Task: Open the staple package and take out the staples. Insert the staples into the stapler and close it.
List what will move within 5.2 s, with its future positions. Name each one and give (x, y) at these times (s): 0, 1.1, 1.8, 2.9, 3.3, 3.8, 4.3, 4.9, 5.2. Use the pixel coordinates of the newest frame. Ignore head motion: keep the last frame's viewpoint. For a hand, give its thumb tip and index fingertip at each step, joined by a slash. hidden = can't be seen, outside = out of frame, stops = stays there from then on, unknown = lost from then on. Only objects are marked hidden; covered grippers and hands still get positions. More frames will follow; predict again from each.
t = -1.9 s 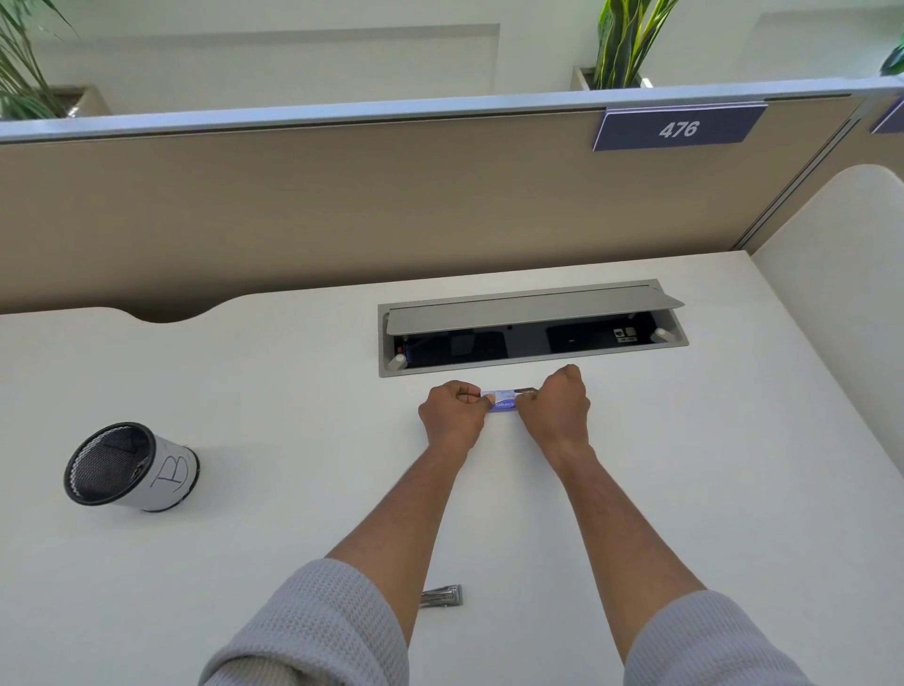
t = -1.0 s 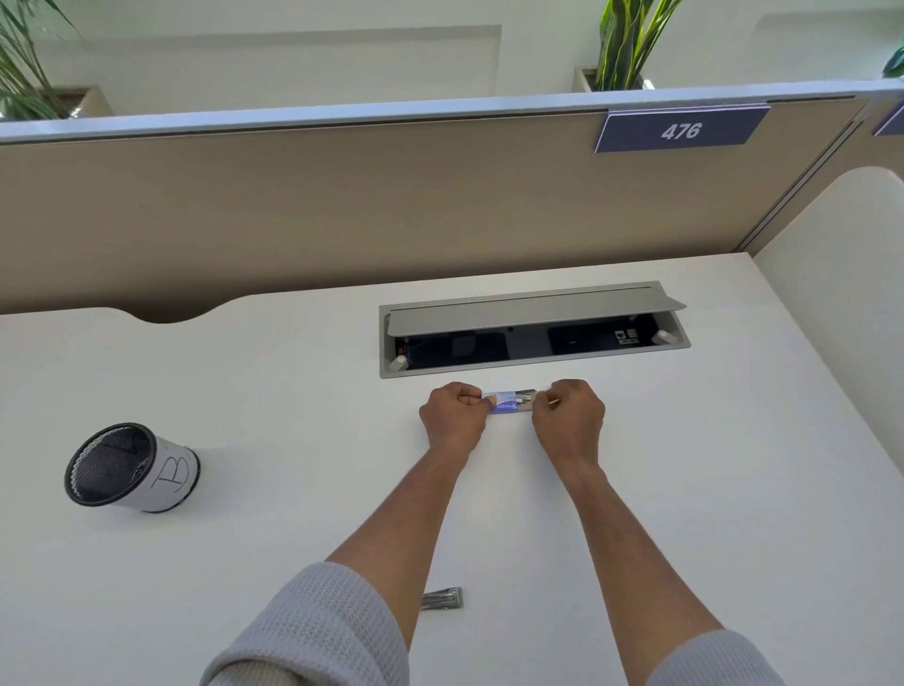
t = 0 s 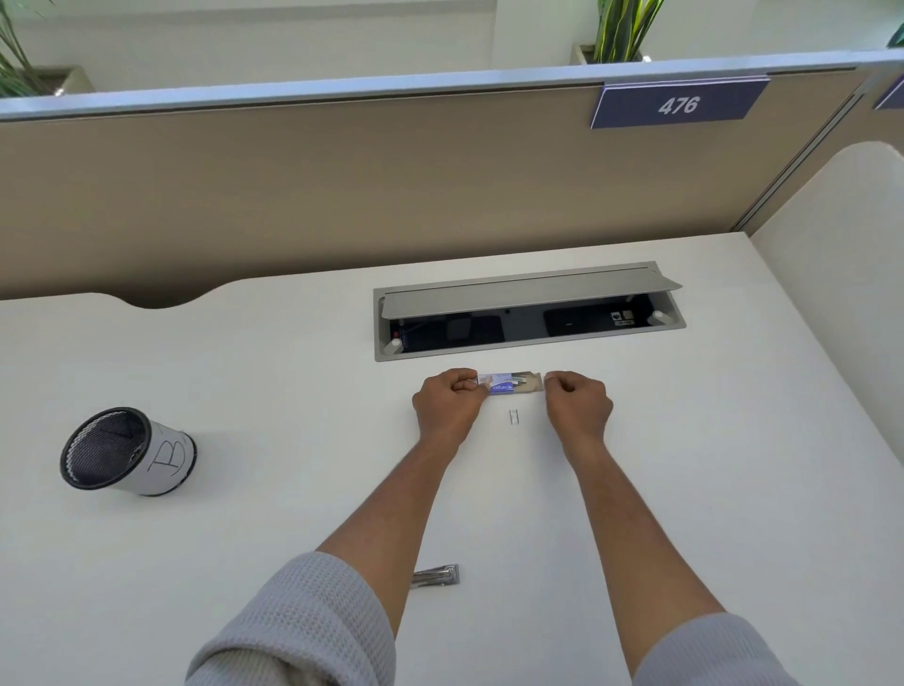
strip of staples: (514, 417) (514, 417) (514, 417) (442, 617) (435, 647) hidden hidden hidden hidden
silver metal stapler: (427, 577) (427, 577) (427, 577) (410, 588) (401, 585) outside outside stops
left hand: (482, 385)/(477, 376) (487, 383)/(474, 374) (470, 392)/(461, 390) (387, 611)/(396, 593) (383, 635)/(376, 630) outside/(348, 673) outside outside outside
right hand: (555, 382)/(543, 380) (526, 376)/(519, 370) (512, 428)/(514, 409) (434, 640)/(442, 624) (423, 665)/(438, 656) (352, 661)/(372, 645) (350, 681)/(365, 667) outside (391, 680)/outside

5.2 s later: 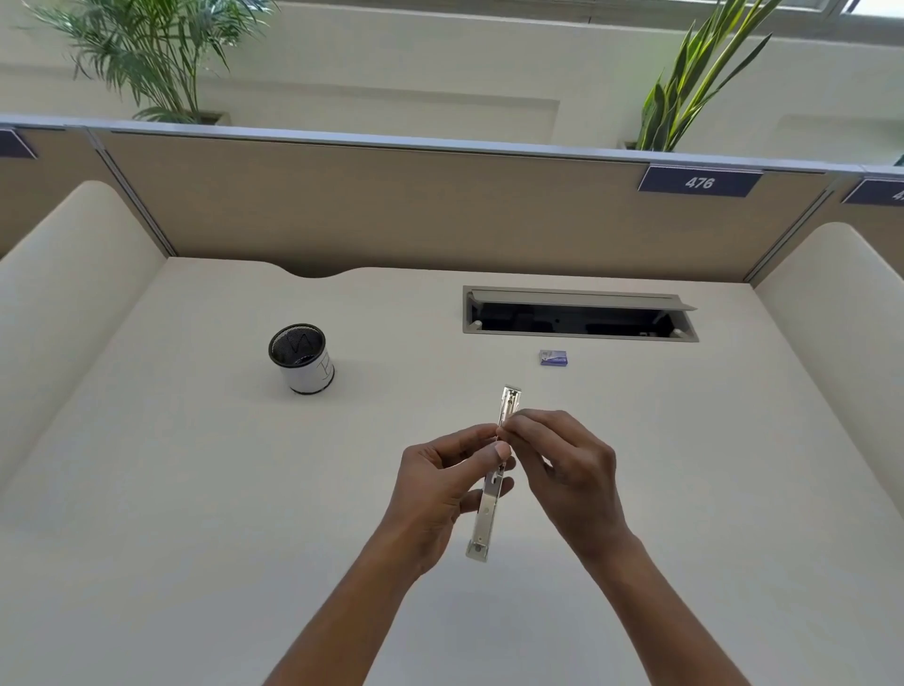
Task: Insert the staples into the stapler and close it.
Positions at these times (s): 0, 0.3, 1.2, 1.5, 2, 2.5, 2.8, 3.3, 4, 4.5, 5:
silver metal stapler: (494, 471) (493, 475) (497, 473) (496, 471) (500, 477) (492, 473) (491, 475) (494, 475) (484, 447) (504, 420) (512, 435)
left hand: (508, 445)/(510, 435) (507, 449)/(508, 436) (514, 447)/(509, 433) (512, 449)/(498, 422) (512, 452)/(508, 427) (490, 427)/(508, 429) (488, 440)/(504, 423) (489, 439)/(506, 424) (479, 426)/(488, 416) (514, 453)/(505, 425) (525, 461)/(476, 426)
right hand: (520, 429)/(514, 426) (513, 439)/(507, 431) (511, 427)/(515, 390) (512, 410)/(507, 389) (513, 400)/(512, 385) (501, 444)/(493, 426) (495, 432)/(486, 416) (500, 425)/(493, 417) (503, 467)/(495, 446) (508, 415)/(506, 389) (523, 384)/(488, 395)

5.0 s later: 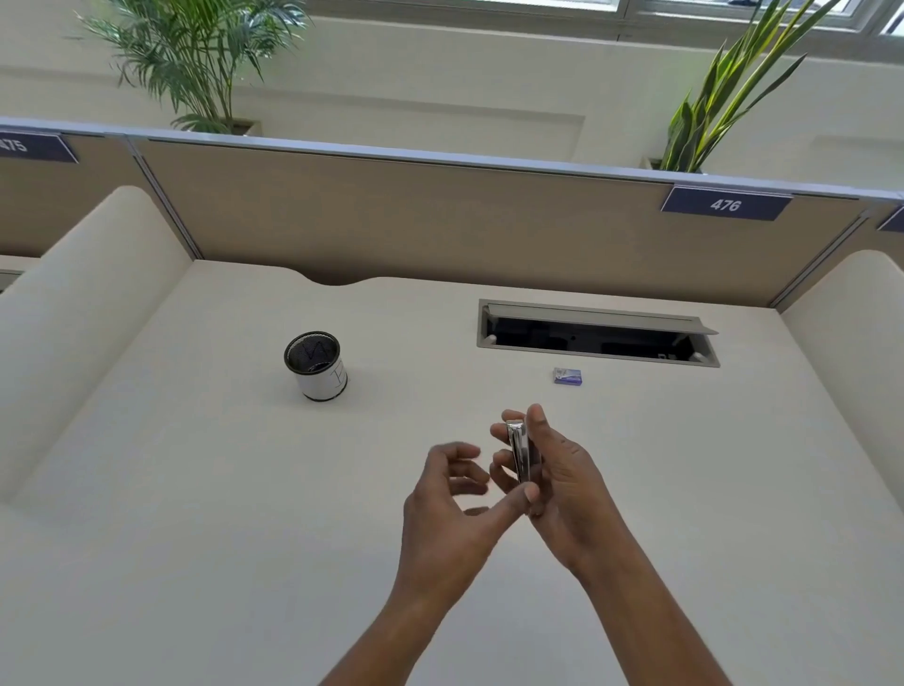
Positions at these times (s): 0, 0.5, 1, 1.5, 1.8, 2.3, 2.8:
silver metal stapler: (521, 457) (511, 487) (525, 470) (516, 456) (494, 454) (485, 459) (484, 458)
left hand: (533, 487)/(484, 447) (515, 480)/(497, 419) (521, 479)/(492, 416) (517, 513)/(498, 419) (496, 502)/(479, 421) (484, 497)/(471, 433) (483, 501)/(459, 425)
right hand: (534, 407)/(498, 416) (511, 431)/(481, 435) (503, 427)/(511, 417) (488, 434)/(510, 416) (476, 453)/(499, 421) (472, 459)/(495, 436) (474, 455)/(501, 431)

